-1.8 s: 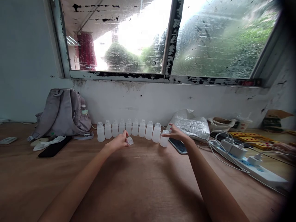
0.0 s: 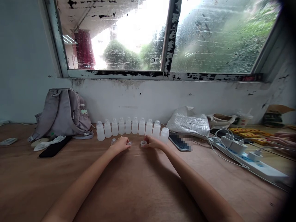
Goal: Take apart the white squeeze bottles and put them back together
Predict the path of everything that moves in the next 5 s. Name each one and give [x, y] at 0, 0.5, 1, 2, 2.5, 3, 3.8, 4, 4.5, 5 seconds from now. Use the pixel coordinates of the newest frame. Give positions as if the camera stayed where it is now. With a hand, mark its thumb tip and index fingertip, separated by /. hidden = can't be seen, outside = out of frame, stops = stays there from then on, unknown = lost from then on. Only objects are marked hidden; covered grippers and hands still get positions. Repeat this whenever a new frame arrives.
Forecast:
white squeeze bottle body: [164, 136] [164, 136] [162, 138] [94, 140] [94, 138] stops
white squeeze bottle body: [100, 133] [100, 133] [100, 133] [100, 133] [100, 133] [111, 125] [127, 137] [130, 137] [150, 137] [149, 137]
clear dome cap: [99, 124] [99, 124] [99, 124] [99, 124] [99, 124] [102, 114] [119, 128] [122, 128] [113, 138] [107, 145]
white screw ring: [99, 127] [99, 127] [99, 127] [99, 127] [99, 127] [106, 118] [122, 132] [125, 132] [142, 131] [141, 132]
left hand: [131, 146]/[130, 144] [133, 146]/[132, 143] [135, 139]/[134, 134] [98, 137]/[95, 132] [101, 128]/[94, 120] [108, 114]/[107, 113] [120, 118]/[121, 124] [123, 120]/[124, 125] [113, 130]/[111, 126] [113, 145]/[111, 138]
right hand: [144, 147]/[144, 142] [155, 127]/[155, 126] [159, 132]/[161, 129] [144, 133]/[144, 130] [145, 132]/[145, 130] [138, 131]/[136, 127] [125, 146]/[129, 141] [129, 146]/[130, 141] [146, 140]/[146, 138] [146, 141]/[147, 139]

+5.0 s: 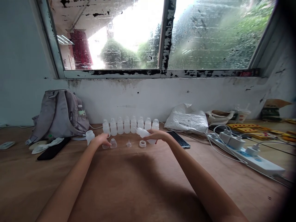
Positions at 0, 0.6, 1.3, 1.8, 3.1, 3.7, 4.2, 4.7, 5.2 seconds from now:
white squeeze bottle body: [147, 136] [144, 136] [128, 141] [132, 136] [134, 135] [137, 131] [139, 133] [125, 135] [98, 129]
white screw ring: [139, 131] [137, 132] [130, 133] [125, 133] [127, 132] [123, 133] [126, 151] stops
clear nozzle tip: [136, 129] [133, 131] [127, 131] [122, 132] [124, 131] [120, 130] [126, 147] stops
left hand: [111, 145]/[110, 138] [121, 142]/[119, 129] [125, 149]/[126, 140] [127, 135]/[125, 129] [123, 131]/[123, 131] [121, 128]/[118, 133] [131, 141]/[129, 139] [124, 127]/[122, 128] [100, 123]/[98, 124]
right hand: [144, 140]/[145, 138] [141, 141]/[143, 138] [131, 146]/[127, 136] [131, 141]/[132, 134] [133, 141]/[135, 135] [137, 138]/[139, 130] [137, 133]/[139, 131] [130, 139]/[130, 130] [132, 141]/[132, 132]

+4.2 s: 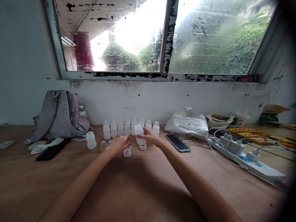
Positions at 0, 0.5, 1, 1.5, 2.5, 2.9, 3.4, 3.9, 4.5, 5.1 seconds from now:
white squeeze bottle body: [140, 135] [126, 137] [99, 131] [98, 136] stops
white screw ring: [127, 153] [127, 153] [127, 153] [127, 153] [127, 155] [129, 145] [129, 146] [124, 142] [129, 139] [141, 143]
clear nozzle tip: [127, 149] [127, 149] [127, 149] [127, 149] [127, 151] [129, 143] [129, 144] [134, 147] stops
left hand: [132, 144]/[130, 141] [125, 130]/[124, 130] [101, 125]/[99, 126] [101, 130]/[99, 131] [104, 127]/[103, 126] [130, 148]/[130, 142] [131, 148]/[129, 143] [126, 146]/[124, 141] [131, 143]/[130, 136] [109, 128]/[108, 122]
right hand: [138, 135]/[140, 133] [131, 141]/[131, 132] [133, 143]/[133, 135] [131, 148]/[129, 146] [129, 154]/[127, 150] [133, 145]/[132, 144] [135, 145]/[131, 143] [136, 148]/[134, 145] [131, 142]/[131, 142] unknown

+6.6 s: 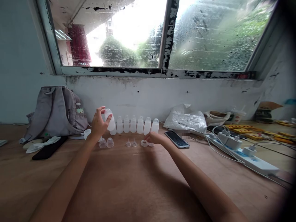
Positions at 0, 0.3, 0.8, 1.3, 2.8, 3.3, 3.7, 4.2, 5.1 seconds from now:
white squeeze bottle body: [111, 122] [126, 141] [132, 147] [128, 148] [138, 134] [138, 146] [142, 148] [145, 158] [141, 160]
clear dome cap: [107, 112] [129, 125] [138, 133] [140, 132] [126, 131] [130, 137] [134, 137] stops
white screw ring with nozzle: [108, 115] [128, 130] [136, 137] [136, 136] [131, 132] [132, 140] [136, 141] [138, 144] [137, 147]
left hand: [111, 115]/[106, 108] [131, 130]/[127, 120] [140, 146]/[137, 140] [137, 141]/[138, 144] [129, 130]/[128, 130] [137, 140]/[134, 137] [139, 139]/[139, 136] [137, 138]/[140, 130] [139, 134]/[139, 133]
right hand: [147, 140]/[144, 141] [138, 129]/[136, 127] [135, 132]/[137, 133] [139, 129]/[135, 131] [138, 142]/[138, 134] [135, 154]/[135, 145] [137, 153]/[136, 145] [139, 152]/[134, 152] [137, 152]/[135, 149]

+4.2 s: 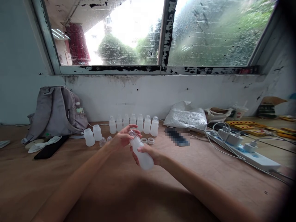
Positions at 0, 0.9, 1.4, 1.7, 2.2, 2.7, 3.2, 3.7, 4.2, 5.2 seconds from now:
white squeeze bottle body: [143, 156] [139, 158] [138, 161] [138, 162] [139, 161] [138, 160] [140, 155] stops
clear dome cap: [133, 134] [132, 136] [132, 139] [131, 138] [131, 135] [115, 121] [120, 139] [119, 142] [118, 141] hidden
left hand: [135, 136]/[138, 128] [137, 132]/[137, 131] [137, 134]/[137, 134] [136, 132]/[135, 130] [135, 130]/[134, 128] [115, 118]/[113, 114] [124, 137]/[125, 136] [121, 139]/[125, 135] [120, 137]/[119, 137] [134, 150]/[137, 140]
right hand: [138, 150]/[133, 151] [136, 150]/[133, 147] [136, 151]/[133, 149] [135, 150]/[133, 150] [135, 149]/[134, 148] [135, 150]/[134, 151] [138, 146]/[137, 145] [137, 146]/[137, 145] [138, 147]/[136, 145] [137, 151]/[133, 148]

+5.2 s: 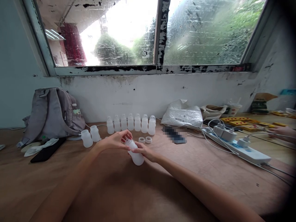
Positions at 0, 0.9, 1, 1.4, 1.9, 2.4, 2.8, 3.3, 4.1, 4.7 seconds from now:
white squeeze bottle body: [136, 155] [134, 149] [134, 149] [136, 147] [135, 143] [135, 143] [141, 140] [135, 144] [103, 129] [102, 131]
white screw ring with nozzle: [130, 144] [126, 144] [127, 143] [128, 142] [127, 140] [126, 139] [125, 147] [124, 151] stops
left hand: [130, 150]/[134, 139] [130, 139]/[124, 144] [129, 138]/[126, 140] [128, 137]/[124, 143] [127, 134]/[125, 137] [123, 130]/[125, 132] [126, 139]/[127, 140] [133, 136]/[134, 132] [104, 124]/[103, 124] [105, 124]/[104, 121]
right hand: [133, 150]/[130, 147] [131, 152]/[130, 145] [131, 151]/[131, 144] [132, 149]/[132, 143] [132, 149]/[133, 141] [132, 149]/[133, 142] [141, 132]/[137, 135] [139, 132]/[130, 134] [133, 149]/[132, 146] [128, 144]/[128, 146]

